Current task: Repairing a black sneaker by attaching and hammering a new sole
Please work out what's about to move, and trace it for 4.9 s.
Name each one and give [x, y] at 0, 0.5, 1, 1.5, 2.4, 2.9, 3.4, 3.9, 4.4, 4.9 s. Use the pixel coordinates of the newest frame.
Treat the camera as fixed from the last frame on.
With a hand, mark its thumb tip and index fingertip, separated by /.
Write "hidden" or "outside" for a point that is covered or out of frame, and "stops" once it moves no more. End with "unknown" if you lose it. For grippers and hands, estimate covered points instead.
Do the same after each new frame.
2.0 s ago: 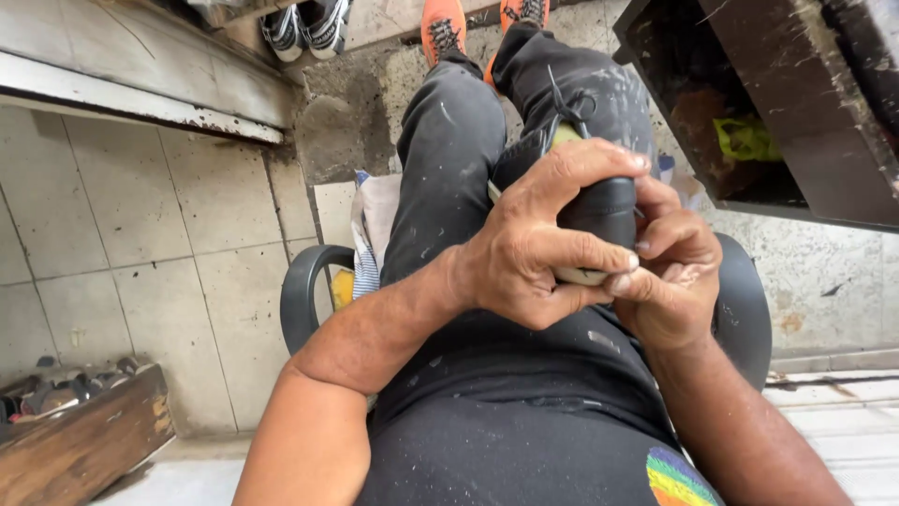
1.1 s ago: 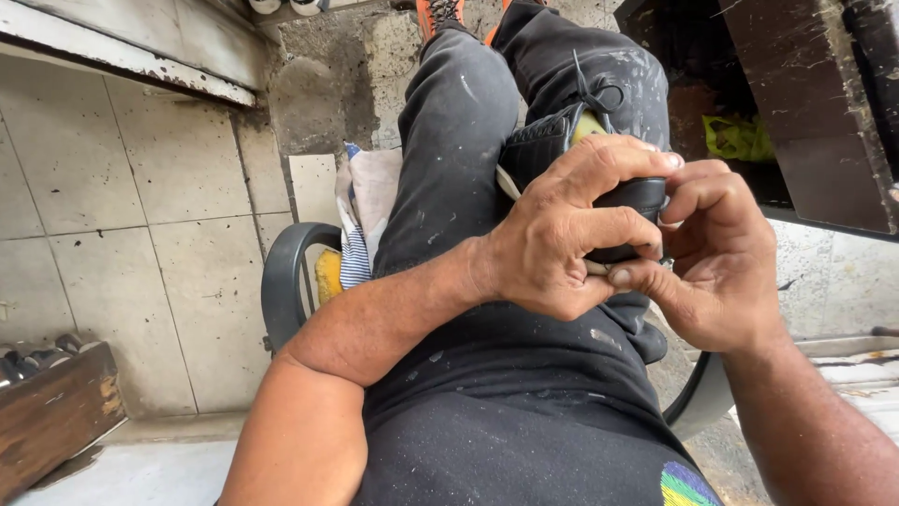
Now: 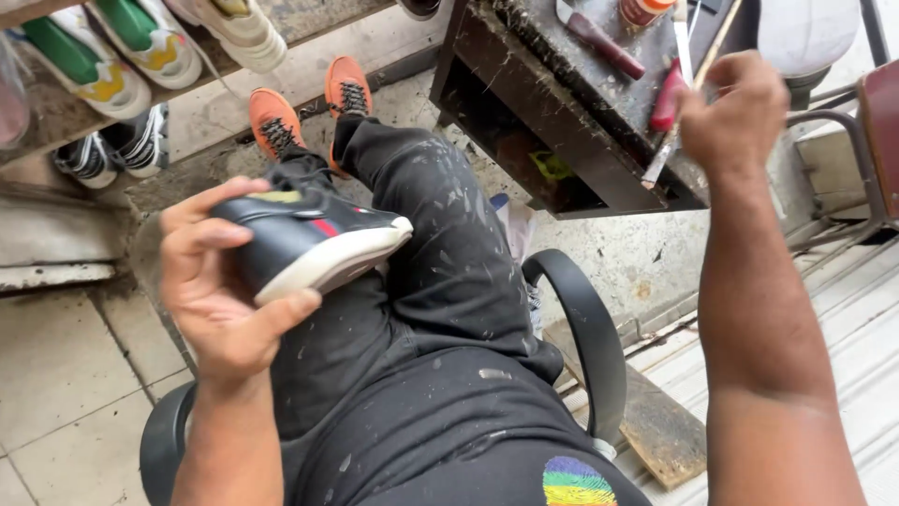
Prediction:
black sneaker with white sole: [309, 242] [342, 247] [385, 287] [381, 300] [367, 300] [368, 311] [377, 297] [369, 294] [350, 279] [433, 209]
steel cobbler's hammer: hidden hidden [652, 313] [515, 359] [495, 389] [492, 334] [480, 317] [467, 352] stops
left hand: [313, 292]/[240, 233] [380, 292]/[329, 238] [414, 342]/[399, 313] [421, 347]/[420, 332] [416, 334]/[406, 309] [416, 360]/[375, 359] [428, 371]/[386, 375] [366, 386]/[344, 373] [384, 337]/[309, 282] [465, 218]/[413, 180]

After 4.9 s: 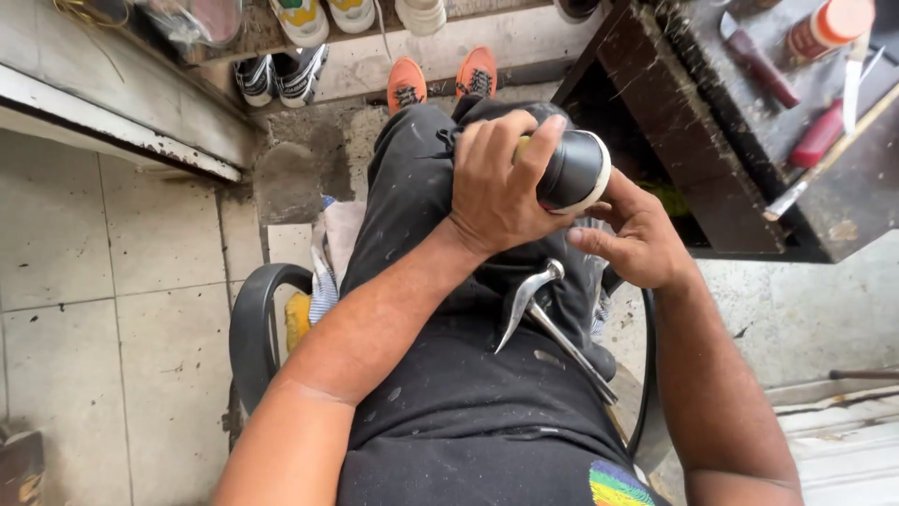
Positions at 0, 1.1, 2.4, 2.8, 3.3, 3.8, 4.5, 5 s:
black sneaker with white sole: [555, 166] [545, 212] [497, 233] [485, 228] [480, 223] [478, 230] [487, 234] [496, 236]
steel cobbler's hammer: [541, 312] [541, 312] [541, 310] [584, 272] [554, 224] [547, 237] [525, 269] [512, 299]
left hand: [583, 181]/[561, 118] [591, 257]/[603, 177] [548, 195]/[521, 135] [538, 192]/[507, 142] [528, 183]/[503, 143] [525, 187]/[501, 143] [533, 190]/[513, 138] [535, 189]/[518, 144]
right hand: [568, 235]/[569, 170] [589, 267]/[592, 197] [550, 324]/[545, 279] [568, 277]/[563, 248] [551, 220]/[544, 198] [519, 234]/[520, 210] [495, 267]/[492, 253] [483, 295]/[482, 280]

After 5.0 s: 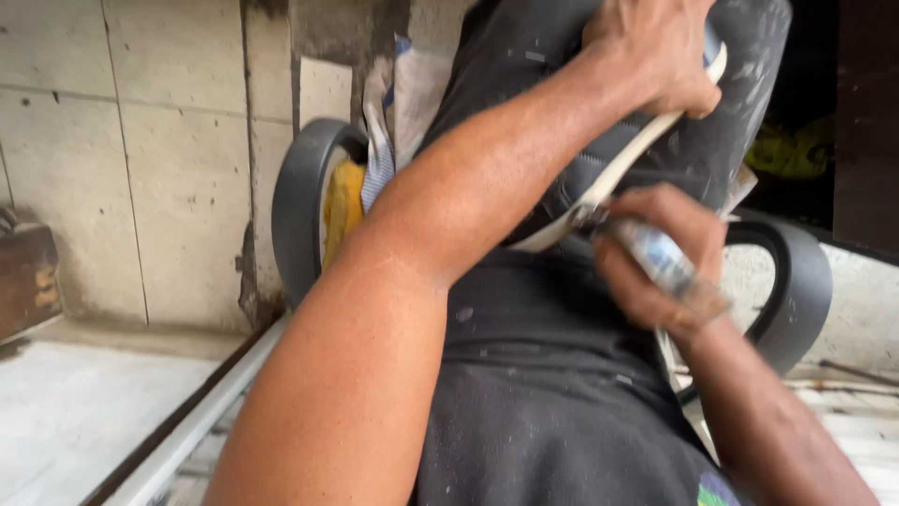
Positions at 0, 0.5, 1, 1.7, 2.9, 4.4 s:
black sneaker with white sole: [611, 152] [613, 146] [628, 161] [730, 116] [621, 100] [614, 65]
steel cobbler's hammer: [649, 256] [709, 186] [873, 152] outside [669, 270] [648, 235]
left hand: [698, 105]/[700, 28] [698, 102]/[698, 20] [729, 143]/[724, 38] [759, 166]/[843, 15] [609, 195]/[604, 76] [566, 178]/[520, 25]
right hand: [605, 237]/[610, 218] [665, 165]/[677, 137] [840, 117]/[871, 87] outside [653, 252]/[660, 240] [797, 204]/[802, 233]

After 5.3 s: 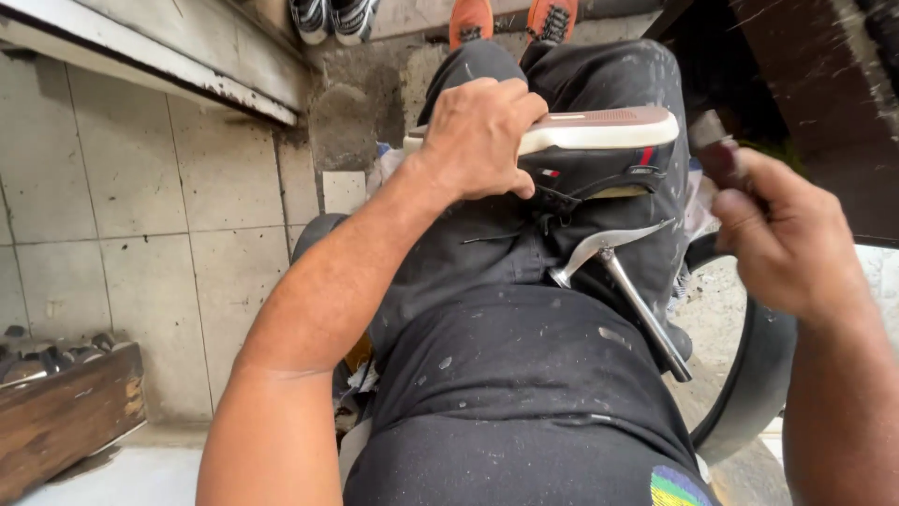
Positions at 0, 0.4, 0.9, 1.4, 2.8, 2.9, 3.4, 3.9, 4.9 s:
black sneaker with white sole: [562, 155] [567, 150] [571, 152] [570, 156] [569, 165] [563, 165] [550, 169] [556, 165] [563, 159]
knife with maroon handle: [719, 152] [626, 166] [623, 160] [616, 167] [667, 58] [678, 65] [636, 116] [652, 68] hidden
left hand: [534, 203]/[530, 129] [552, 178]/[541, 127] [569, 177]/[552, 129] [569, 177]/[561, 128] [575, 182]/[560, 142] [572, 182]/[556, 147] [551, 184]/[546, 141] [561, 180]/[539, 150] [553, 176]/[520, 156]
right hand: [712, 207]/[704, 178] [642, 202]/[633, 166] [626, 194]/[622, 158] [620, 190]/[614, 155] [672, 77]/[665, 40] [672, 53]/[658, 63] [598, 112]/[614, 132] [617, 72]/[624, 90] outside

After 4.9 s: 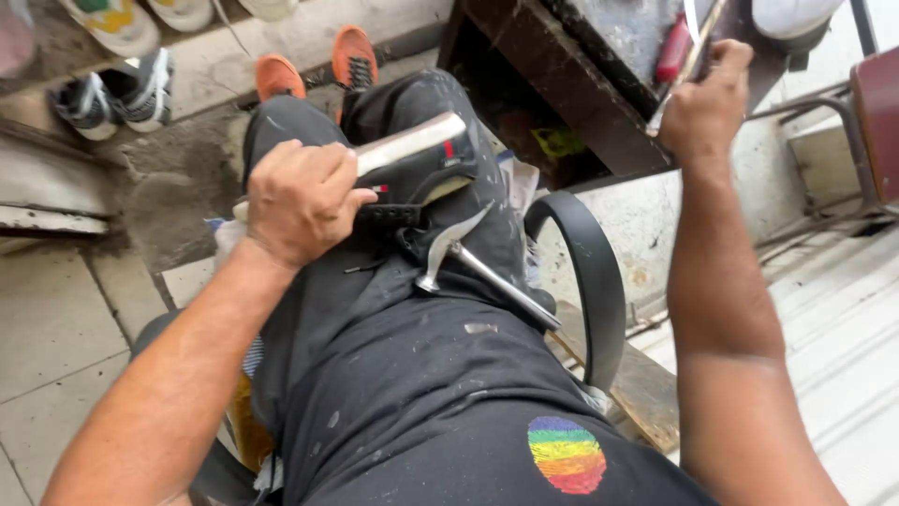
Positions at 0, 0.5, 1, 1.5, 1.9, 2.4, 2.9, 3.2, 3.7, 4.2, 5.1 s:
black sneaker with white sole: [386, 171] [394, 176] [322, 180] [394, 157] [396, 211] [393, 212] [394, 211] [394, 210] [391, 217] [383, 213] [379, 221]
steel cobbler's hammer: [471, 261] [471, 261] [495, 259] [498, 258] [534, 287] [465, 238] [420, 297] [422, 287] [448, 251] [460, 228] [476, 203]
left hand: [383, 189]/[347, 179] [361, 233]/[290, 166] [272, 211]/[281, 116] [408, 145]/[351, 68] [406, 168]/[410, 152] [385, 163]/[383, 146] [398, 162]/[389, 139] [397, 169]/[392, 149] [393, 168]/[390, 174] [390, 215]/[382, 168] [438, 194]/[424, 183]

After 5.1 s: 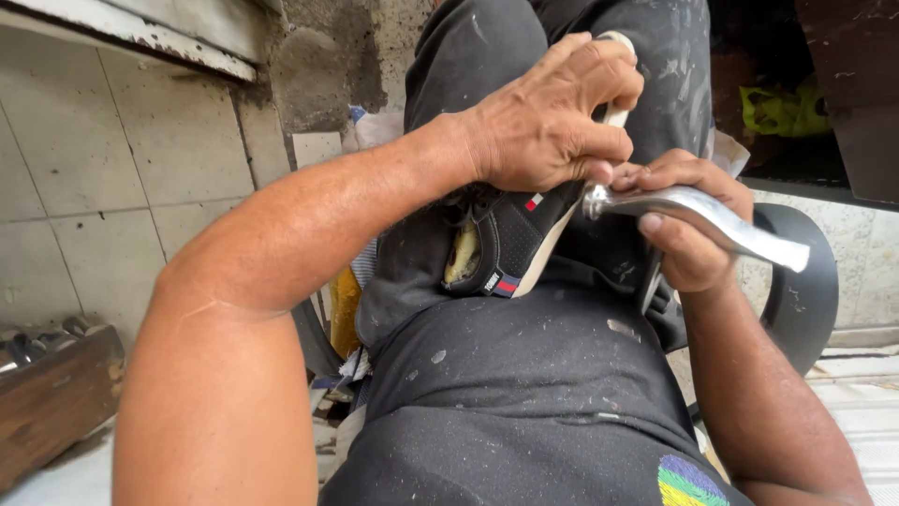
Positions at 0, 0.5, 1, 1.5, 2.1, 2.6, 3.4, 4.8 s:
black sneaker with white sole: [534, 190] [536, 185] [539, 178] [534, 175] [535, 182] [543, 183] [543, 175] [551, 170]
steel cobbler's hammer: [681, 218] [635, 250] [641, 192] [640, 251] [620, 278] [643, 234] [670, 150] [665, 233]
left hand: [621, 180]/[607, 158] [626, 100]/[633, 84] [617, 99]/[626, 87] [624, 102]/[619, 91] [623, 99]/[617, 91] [615, 93]/[628, 77] [603, 86]/[622, 81] [527, 236]/[469, 162]
right hand: [650, 225]/[645, 187] [591, 227]/[589, 200] [590, 189]/[581, 167] [593, 229]/[593, 210] [576, 248]/[573, 228] [588, 211]/[587, 189] [603, 145]/[605, 126] [613, 220]/[610, 194]

